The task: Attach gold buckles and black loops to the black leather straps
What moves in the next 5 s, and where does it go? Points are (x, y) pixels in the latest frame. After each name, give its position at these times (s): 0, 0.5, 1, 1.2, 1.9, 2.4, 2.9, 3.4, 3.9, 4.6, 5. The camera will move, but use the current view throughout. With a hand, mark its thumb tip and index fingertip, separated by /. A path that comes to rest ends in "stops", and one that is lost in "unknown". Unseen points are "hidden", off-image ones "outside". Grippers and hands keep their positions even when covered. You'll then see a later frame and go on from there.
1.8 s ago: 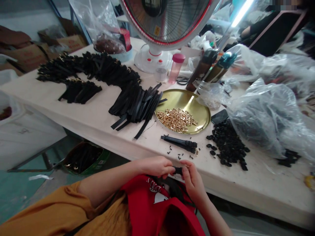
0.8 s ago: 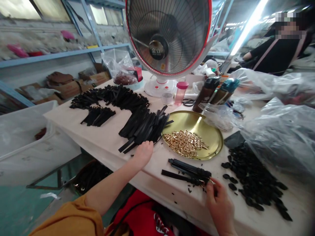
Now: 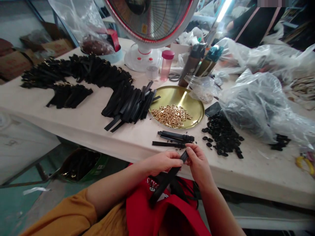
black leather strap: (170, 176) (170, 157) (170, 164) (166, 165) (155, 146) (149, 155) (145, 156) (149, 156) (157, 146) (162, 162) (163, 162)
small black loop: hidden hidden (209, 145) (210, 141) (176, 162) (172, 167) (173, 165) (175, 166) (177, 149) (178, 156) (177, 160)
left hand: (184, 165)/(186, 165) (178, 149)/(180, 151) (178, 150)/(182, 149) (174, 150)/(177, 148) (148, 141)/(145, 137) (144, 138)/(147, 132) (146, 137)/(149, 133) (148, 136)/(151, 134) (164, 147)/(162, 151) (168, 162)/(165, 164) (171, 162)/(169, 166)
right hand: (188, 147)/(186, 146) (224, 142)/(224, 141) (211, 137)/(212, 139) (209, 140)/(209, 138) (177, 158)/(174, 154) (173, 163)/(171, 160) (175, 161)/(173, 161) (176, 163)/(175, 162) (178, 149)/(180, 149) (179, 157)/(179, 152) (178, 161)/(178, 159)

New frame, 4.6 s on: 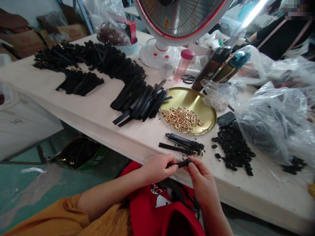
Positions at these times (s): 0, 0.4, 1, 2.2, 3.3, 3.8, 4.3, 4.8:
black leather strap: (170, 166) (171, 167) (176, 158) (169, 149) (173, 148) (172, 151) (176, 155) (176, 157)
small black loop: (188, 162) (187, 166) (182, 158) hidden hidden hidden hidden hidden
gold buckle: hidden hidden hidden (180, 147) (184, 153) (192, 147) (182, 154) (182, 158)
left hand: (177, 168)/(173, 169) (181, 168)/(177, 171) (181, 161)/(183, 151) (179, 150)/(180, 151) (181, 153)/(179, 156) (178, 154)/(178, 157) (182, 159)/(180, 163) (181, 158)/(178, 165)
right hand: (189, 164)/(188, 158) (187, 167)/(188, 165) (181, 161)/(176, 160) (181, 146)/(180, 145) (182, 158)/(182, 148) (195, 148)/(195, 145) (185, 156)/(183, 159) (187, 156)/(184, 159)

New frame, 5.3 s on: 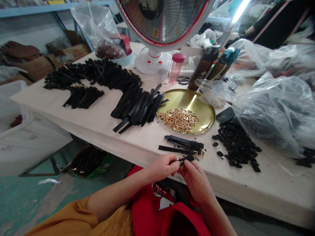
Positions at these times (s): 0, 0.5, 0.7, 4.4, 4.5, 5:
black leather strap: (173, 162) (174, 162) (173, 160) (164, 153) (165, 152) (167, 157)
left hand: (178, 164)/(178, 171) (179, 165)/(178, 171) (181, 164)/(179, 167) (174, 152)/(171, 153) (174, 153)/(171, 153) (178, 157)/(175, 157)

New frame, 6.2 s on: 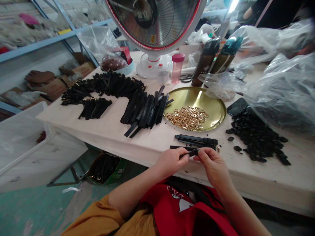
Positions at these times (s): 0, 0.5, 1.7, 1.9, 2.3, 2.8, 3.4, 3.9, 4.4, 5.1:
black leather strap: (181, 156) (185, 159) (186, 161) (187, 161) (186, 155) (185, 148) (186, 158) (188, 158) (192, 160) (192, 160)
small black loop: (196, 151) (196, 156) (199, 160) (198, 160) (196, 154) (195, 147) (195, 161) (196, 160) stops
left hand: (188, 156)/(190, 157) (193, 160)/(193, 164) (192, 161)/(193, 165) (192, 163)/(193, 166) (193, 156)/(194, 159) (190, 151)/(190, 144) (193, 161)/(190, 158) (197, 164)/(194, 153) (195, 162)/(194, 160) (198, 165)/(198, 161)
right hand: (198, 152)/(198, 152) (199, 154)/(196, 152) (204, 159)/(198, 157) (201, 155)/(193, 155) (198, 154)/(194, 150) (204, 146)/(195, 147) (198, 157)/(195, 158) (197, 153)/(197, 152) (199, 156)/(199, 156) (202, 156)/(203, 158)

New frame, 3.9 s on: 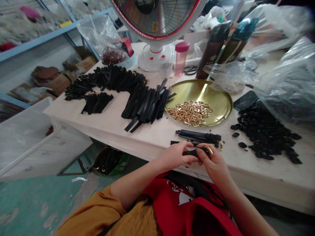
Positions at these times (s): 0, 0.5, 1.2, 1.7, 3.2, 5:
black leather strap: (188, 153) (192, 155) (191, 156) (192, 157) (191, 156) (195, 155)
gold buckle: (209, 151) (212, 153) (211, 156) (211, 157) (214, 160) hidden
small black loop: (196, 155) (198, 155) (198, 156) (198, 156) (197, 157) (203, 156)
left hand: (197, 159)/(194, 149) (195, 158)/(194, 156) (198, 160)/(198, 156) (196, 159)/(195, 157) (194, 162)/(192, 164) (200, 160)/(193, 165)
right hand: (197, 149)/(197, 147) (200, 152)/(200, 152) (202, 152)/(203, 153) (200, 155)/(202, 155) (201, 155)/(201, 158) (205, 151)/(199, 145)

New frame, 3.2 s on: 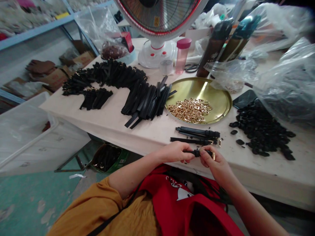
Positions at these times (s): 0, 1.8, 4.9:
left hand: (194, 158)/(192, 159) (200, 156)/(193, 161) (160, 43)/(158, 48)
right hand: (201, 151)/(201, 154) (205, 147)/(198, 142) (206, 136)/(203, 133)

